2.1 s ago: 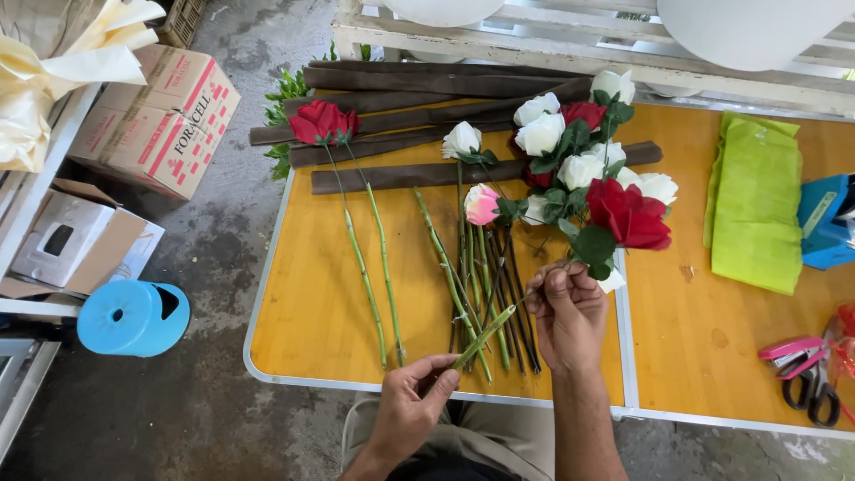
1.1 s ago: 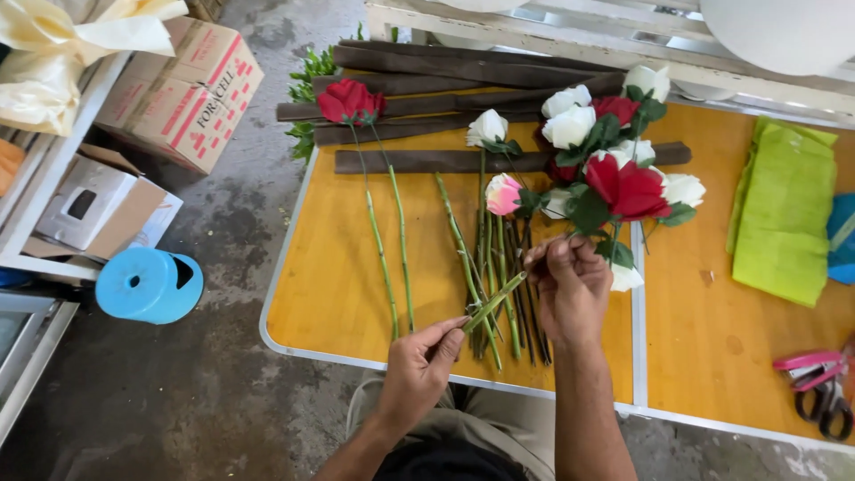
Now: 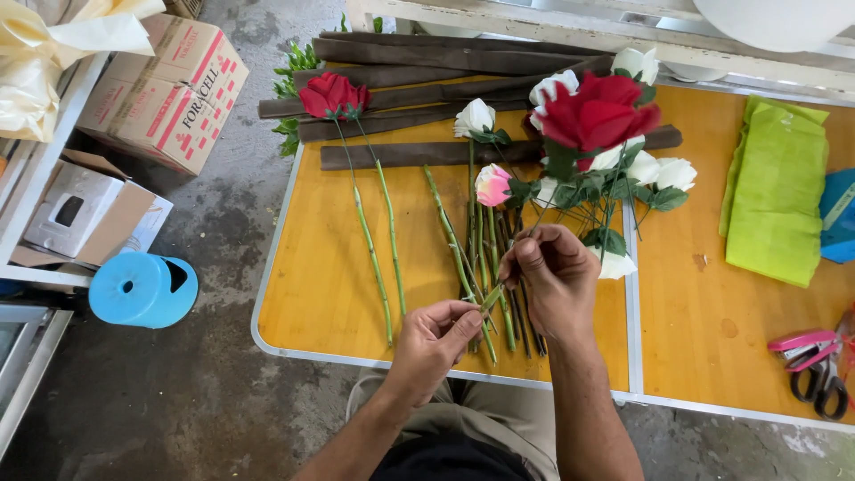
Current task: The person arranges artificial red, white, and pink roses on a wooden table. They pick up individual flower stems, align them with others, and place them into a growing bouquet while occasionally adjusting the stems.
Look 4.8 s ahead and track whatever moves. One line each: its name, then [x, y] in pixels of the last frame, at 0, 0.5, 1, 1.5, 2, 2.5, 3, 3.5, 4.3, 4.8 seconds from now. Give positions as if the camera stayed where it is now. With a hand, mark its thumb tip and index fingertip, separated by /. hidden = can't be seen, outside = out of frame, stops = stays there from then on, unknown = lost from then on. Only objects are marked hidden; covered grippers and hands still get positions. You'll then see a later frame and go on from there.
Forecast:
large red artificial rose: [589, 124] [569, 128] [546, 134] [592, 96] [566, 121] [539, 143] [603, 124] [613, 118] [568, 115] [578, 135]
thick green stem: [468, 321] [469, 326] [469, 327] [467, 337] [468, 333] [461, 334] [458, 344] [451, 349] [446, 357] [446, 364]
left hand: [480, 316]/[487, 317] [483, 322]/[489, 322] [483, 320]/[488, 323] [488, 316]/[496, 319] [488, 313]/[491, 324] [486, 311]/[490, 318] [487, 310]/[501, 291] [482, 303]/[504, 304] [475, 303]/[501, 308] [476, 308]/[503, 312]
right hand: [523, 243]/[526, 250] [517, 251]/[518, 255] [512, 250]/[514, 253] [538, 225]/[535, 229] [520, 242]/[519, 246] [507, 258]/[509, 263] [536, 231]/[531, 235] [536, 223]/[531, 223] [512, 236]/[505, 240] [514, 250]/[514, 259]

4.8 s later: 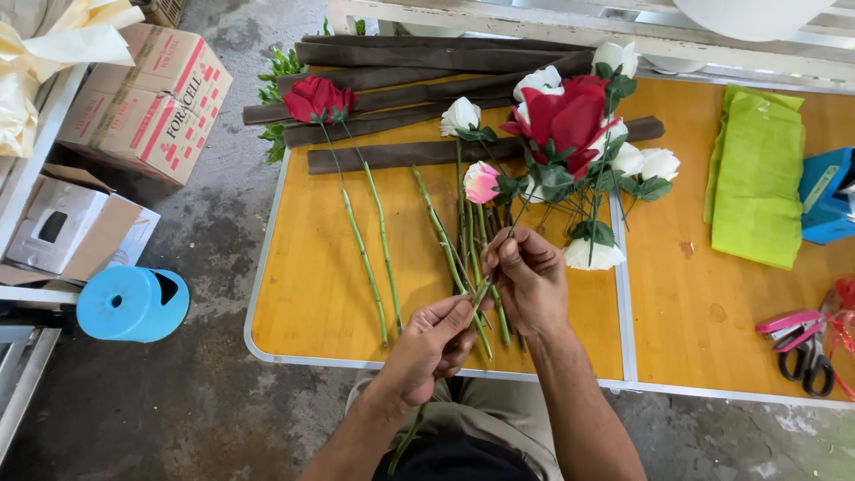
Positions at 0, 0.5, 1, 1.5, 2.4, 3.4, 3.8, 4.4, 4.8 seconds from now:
large red artificial rose: [561, 128] [553, 108] [555, 140] [552, 122] [545, 152] [364, 68] [336, 89] [334, 96] [364, 58]
thick green stem: [441, 361] [444, 361] [442, 363] [449, 359] [431, 358] [388, 253] [385, 256] [383, 264] [357, 246]
red rose on slender green stem: [350, 214] [350, 214] [350, 214] [350, 214] [350, 214] [350, 214] [350, 214] [348, 217] [345, 183]
red rose on green stem: [379, 211] [379, 211] [379, 211] [379, 211] [379, 211] [379, 211] [379, 211] [358, 204] [352, 178]
left hand: [468, 303]/[495, 306] [472, 305]/[499, 302] [472, 302]/[491, 309] [477, 306]/[497, 286] [469, 305]/[487, 297] [378, 175]/[377, 180] [366, 188]/[366, 212] [376, 202]/[337, 180] [366, 178]/[344, 147]
right hand: [503, 244]/[503, 253] [506, 229]/[510, 233] [495, 248]/[498, 257] [523, 217]/[513, 222] [492, 246]/[497, 253] [545, 268]/[540, 261] stops

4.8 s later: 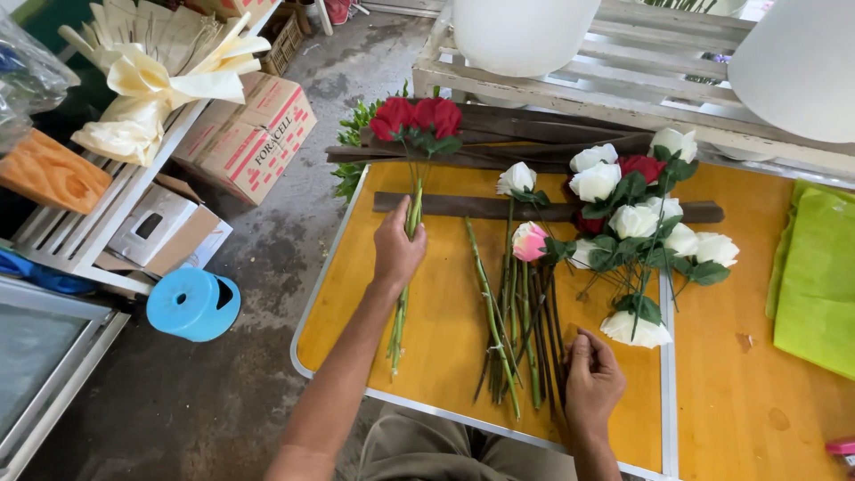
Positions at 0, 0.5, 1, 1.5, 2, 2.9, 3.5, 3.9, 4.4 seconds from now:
large red artificial rose: [437, 123] [444, 150] stops
dark red artificial rose: [641, 168] [641, 168] [641, 168] [640, 172] [753, 109] [504, 261] [434, 264] [420, 253] [447, 232]
long curved green stem: [492, 317] [492, 317] [492, 317] [492, 317] [492, 317] [492, 317] [495, 305] [499, 294] [483, 331]
left hand: [422, 225]/[407, 196] [431, 248]/[398, 214] [416, 266]/[389, 246] [410, 264]/[395, 246] [410, 265]/[395, 247] [508, 312]/[512, 303] [442, 309]/[450, 304] [443, 311]/[445, 295] [473, 302]/[475, 289]
right hand: [581, 340]/[578, 331] [576, 342]/[574, 333] [601, 292]/[597, 289] [658, 166]/[658, 163] [776, 129]/[770, 118] [538, 258]/[533, 247] [503, 333]/[504, 320] [525, 334]/[522, 312] [490, 369]/[487, 351]

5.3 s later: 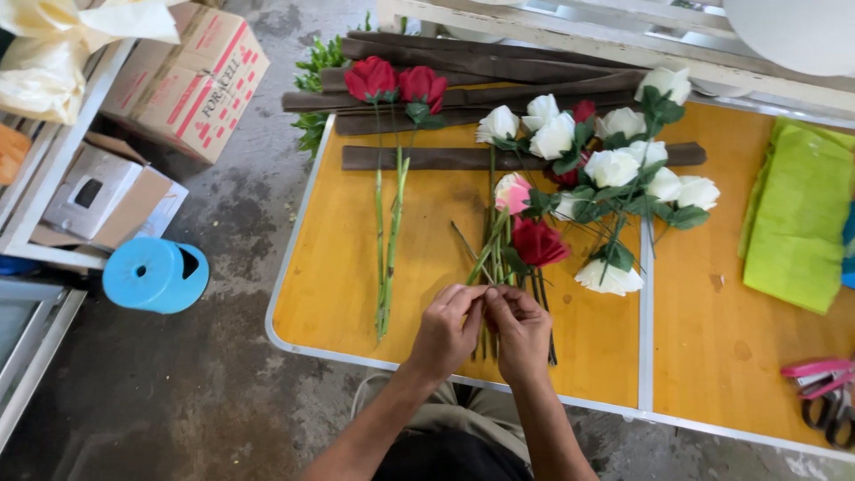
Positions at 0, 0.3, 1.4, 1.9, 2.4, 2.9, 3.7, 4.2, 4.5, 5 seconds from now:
dark red artificial rose: [534, 247] [610, 262] [741, 294] [706, 290] [676, 268] [653, 244] [609, 339] [611, 333] [612, 331] [608, 350]
long curved green stem: [470, 281] [455, 308] [474, 343] [466, 352] [440, 383] [443, 378] [406, 302] [415, 298] [417, 299] [407, 311]
left hand: [483, 298]/[488, 287] [466, 317]/[456, 298] [488, 358]/[490, 334] [482, 358]/[488, 340] [503, 353]/[507, 346] [506, 339]/[513, 331] [505, 319]/[502, 314] [510, 320]/[506, 317] [511, 321]/[508, 320] [510, 320]/[508, 313]
right hand: [494, 294]/[489, 292] [543, 295]/[540, 298] [599, 298]/[602, 299] [577, 303]/[572, 311] [558, 315]/[553, 320] [545, 307]/[544, 307] [537, 323]/[530, 321] [529, 323]/[526, 327] [529, 324]/[525, 329] [527, 336]/[527, 318]

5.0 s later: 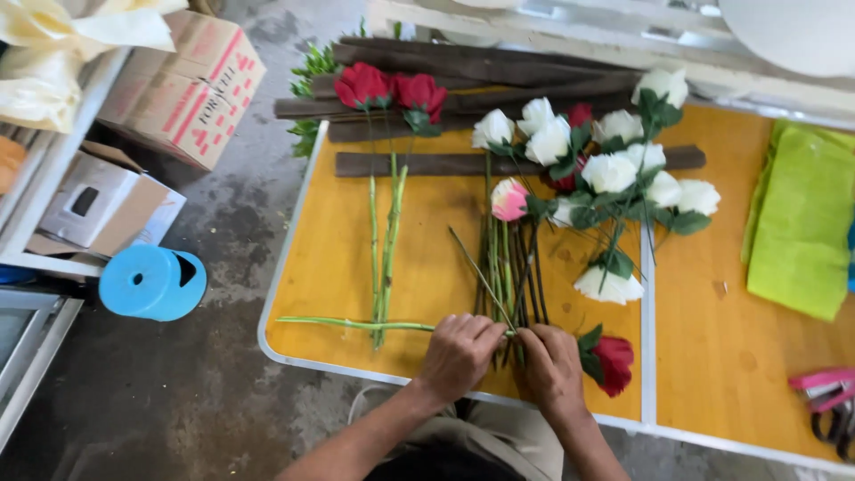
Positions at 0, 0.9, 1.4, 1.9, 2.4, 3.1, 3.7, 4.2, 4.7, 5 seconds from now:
dark red artificial rose: [605, 362] [645, 364] [649, 362] [689, 359] [675, 365] [693, 350] [693, 362] [689, 359] [691, 367] [674, 356]
long curved green stem: [397, 325] [429, 311] [457, 290] [443, 291] [392, 334] [364, 335] [381, 348] [387, 348] [382, 353] [380, 347]
left hand: [504, 332]/[502, 324] [473, 316]/[485, 307] [515, 300]/[508, 321] [491, 315]/[504, 310] [524, 355]/[529, 331] [462, 338]/[470, 326] [488, 354]/[500, 336] [492, 354]/[503, 336] [497, 353]/[506, 339] [503, 350]/[509, 337]
right hand: [522, 347]/[522, 329] [575, 327]/[569, 326] [589, 315]/[590, 316] [614, 325]/[606, 326] [566, 337]/[566, 338] [582, 334]/[569, 337] [568, 344]/[553, 341] [559, 346]/[549, 345] [557, 349]/[549, 346] [555, 340]/[537, 341]

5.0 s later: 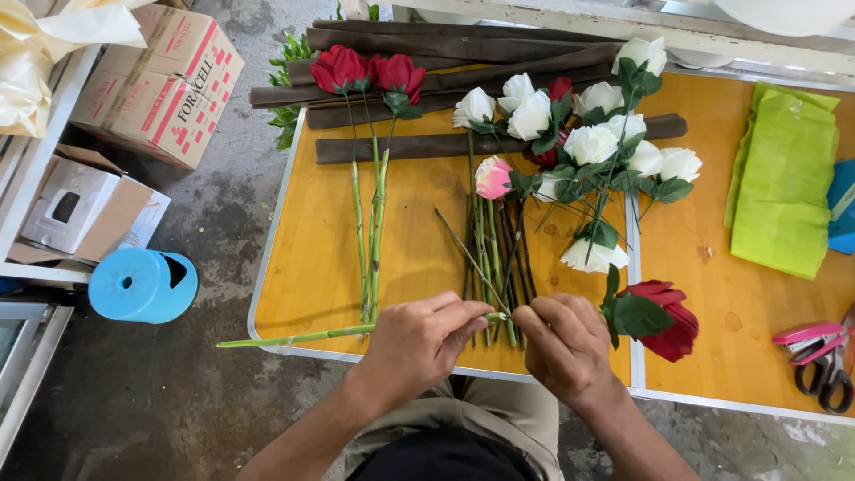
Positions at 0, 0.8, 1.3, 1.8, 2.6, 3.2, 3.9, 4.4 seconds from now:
dark red artificial rose: [652, 318] [598, 301] [596, 300] [591, 309] [590, 304] [597, 318] [601, 319] [606, 315]
long curved green stem: [363, 329] [390, 288] [393, 288] [386, 291] [384, 293] [391, 293] [396, 290] [399, 291]
left hand: [486, 324]/[492, 311] [491, 298]/[490, 294] [494, 303]/[492, 297] [486, 296]/[487, 286] [495, 306]/[488, 303] [476, 296]/[467, 257] [454, 308]/[425, 266] [446, 295]/[433, 265]
right hand: [537, 311]/[519, 313] [529, 285]/[511, 294] [523, 296]/[507, 304] [522, 301]/[512, 292] [511, 307]/[507, 303] [521, 309]/[514, 294] [528, 307]/[517, 295] [529, 303]/[519, 295]

